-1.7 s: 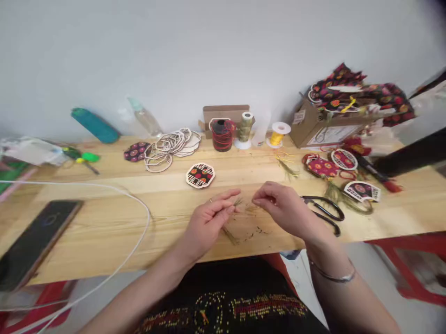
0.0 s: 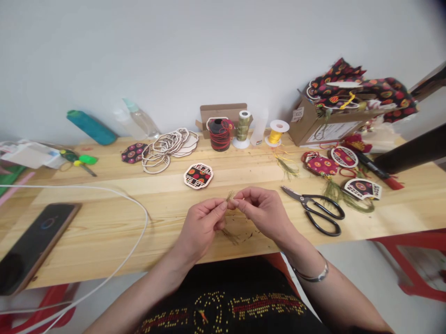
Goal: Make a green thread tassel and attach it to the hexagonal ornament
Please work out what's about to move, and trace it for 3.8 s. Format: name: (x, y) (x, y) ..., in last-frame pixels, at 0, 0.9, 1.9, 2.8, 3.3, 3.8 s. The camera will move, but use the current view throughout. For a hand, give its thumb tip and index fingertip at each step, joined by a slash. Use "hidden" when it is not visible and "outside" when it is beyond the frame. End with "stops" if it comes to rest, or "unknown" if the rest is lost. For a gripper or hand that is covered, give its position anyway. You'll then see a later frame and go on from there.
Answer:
green thread tassel: (227, 217) (229, 217) (223, 208) (210, 209) (208, 213) (206, 216)
left hand: (231, 204)/(233, 208) (233, 204)/(238, 204) (226, 194)/(229, 199) (212, 195)/(217, 198) (210, 197)/(213, 198) (209, 194)/(213, 197)
right hand: (232, 201)/(232, 204) (232, 199)/(232, 205) (238, 164)/(228, 179) (274, 50)/(246, 74) unknown

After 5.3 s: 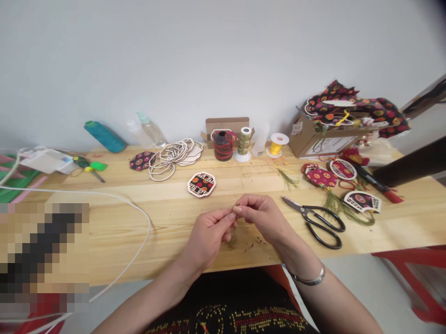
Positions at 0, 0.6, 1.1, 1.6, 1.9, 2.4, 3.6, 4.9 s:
green thread tassel: (231, 225) (235, 220) (243, 206) (251, 195) (244, 202) (234, 225) (227, 239) (242, 235)
left hand: (239, 214)/(243, 219) (241, 214)/(243, 218) (237, 214)/(243, 220) (229, 212)/(233, 207) (243, 220)/(252, 228) (237, 215)/(237, 219) (230, 210)/(231, 210) (248, 230)/(247, 237)
right hand: (231, 209)/(238, 216) (236, 206)/(243, 212) (246, 194)/(252, 201) (254, 183)/(260, 191) (246, 195)/(251, 203) (241, 224)/(237, 230) (229, 278)/(229, 289) (242, 226)/(242, 226)

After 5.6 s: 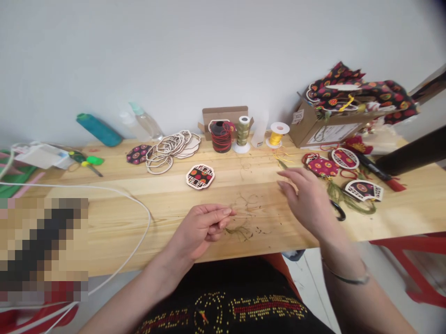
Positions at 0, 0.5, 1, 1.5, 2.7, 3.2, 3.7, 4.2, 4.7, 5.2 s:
green thread tassel: (231, 226) (231, 223) (229, 222) (225, 221) (227, 224) (229, 224) (228, 223) (210, 210) (200, 217) (204, 220)
black-handled scissors: (334, 210) (309, 204) (303, 205) (270, 230) (261, 230) (262, 228) (262, 229) (265, 267) (303, 207) (304, 207)
left hand: (234, 211)/(237, 215) (228, 205)/(232, 206) (226, 205)/(230, 206) (224, 203)/(227, 205) (230, 208)/(234, 211) (234, 209)/(237, 214) (231, 208)/(234, 213) (208, 194)/(208, 192) (201, 193)/(204, 191) (209, 197)/(212, 197)
right hand: (282, 183)/(278, 178) (323, 214)/(316, 205) (302, 216)/(301, 210) (261, 230)/(255, 241) (255, 228)/(263, 252) (255, 231)/(268, 248) (254, 231)/(270, 247) (258, 281)/(281, 273) (307, 210)/(317, 215) (236, 230)/(234, 232)

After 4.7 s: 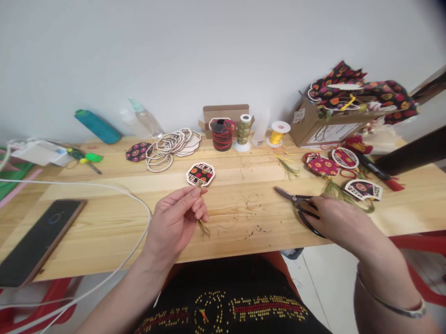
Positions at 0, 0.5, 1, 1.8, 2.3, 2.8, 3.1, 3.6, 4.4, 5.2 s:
green thread tassel: (201, 215) (205, 218) (206, 219) (219, 215) (219, 215) (218, 216) (228, 213) (233, 212) (237, 198) (228, 205)
left hand: (202, 191)/(205, 189) (210, 195)/(213, 195) (213, 197)/(216, 196) (228, 200)/(232, 202) (228, 200)/(232, 201) (228, 201)/(232, 203) (235, 207)/(240, 208) (236, 213)/(245, 214) (234, 203)/(239, 199) (233, 204)/(234, 213)
right hand: (307, 209)/(316, 214) (237, 228)/(235, 230) (242, 211)/(241, 217) (237, 210)/(234, 216) (237, 209)/(234, 215) (242, 201)/(237, 195) (233, 209)/(229, 201) (233, 204)/(242, 211) (242, 178)/(247, 189) (234, 229)/(236, 243)

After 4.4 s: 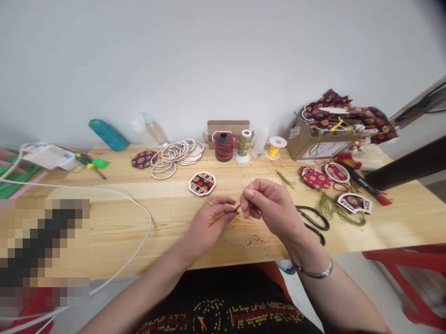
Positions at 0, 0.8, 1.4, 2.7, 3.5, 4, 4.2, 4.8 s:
green thread tassel: (238, 207) (229, 213) (229, 222) (237, 232) (232, 238) (229, 236) (226, 233) (226, 232)
black-handled scissors: (311, 219) (311, 219) (311, 219) (311, 219) (311, 219) (311, 219) (295, 209) (298, 214)
left hand: (235, 212)/(240, 208) (235, 213)/(235, 221) (231, 211)/(234, 211) (243, 229)/(236, 243) (238, 222)/(241, 229) (234, 218)/(236, 222) (231, 213)/(233, 217) (231, 211)/(232, 215)
right hand: (244, 188)/(247, 198) (235, 236)/(237, 249) (232, 259)/(230, 270) (236, 232)/(229, 221) (243, 201)/(246, 207) (268, 194)/(262, 182) (291, 212)/(288, 204) (307, 221)/(303, 213)

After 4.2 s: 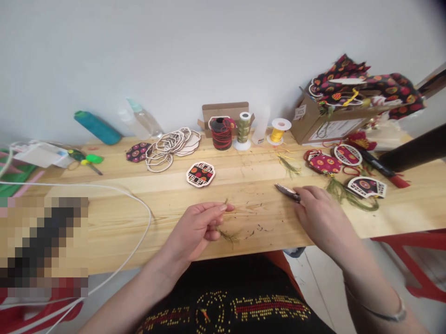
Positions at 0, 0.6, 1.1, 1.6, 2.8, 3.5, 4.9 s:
green thread tassel: (225, 225) (226, 225) (225, 225) (224, 227) (227, 230) (214, 223) (228, 220)
black-handled scissors: (300, 198) (303, 202) (296, 235) (271, 238) (268, 232) (267, 270) (312, 201)
left hand: (229, 204)/(233, 208) (229, 202)/(232, 207) (229, 202)/(230, 207) (231, 205)/(233, 211) (235, 209)/(237, 215) (217, 196)/(219, 198) (205, 188)/(240, 195)
right hand: (296, 200)/(292, 192) (313, 209)/(308, 200) (279, 247)/(275, 227) (256, 245)/(264, 251) (251, 239)/(272, 244) (265, 304)/(284, 277) (232, 226)/(229, 213)

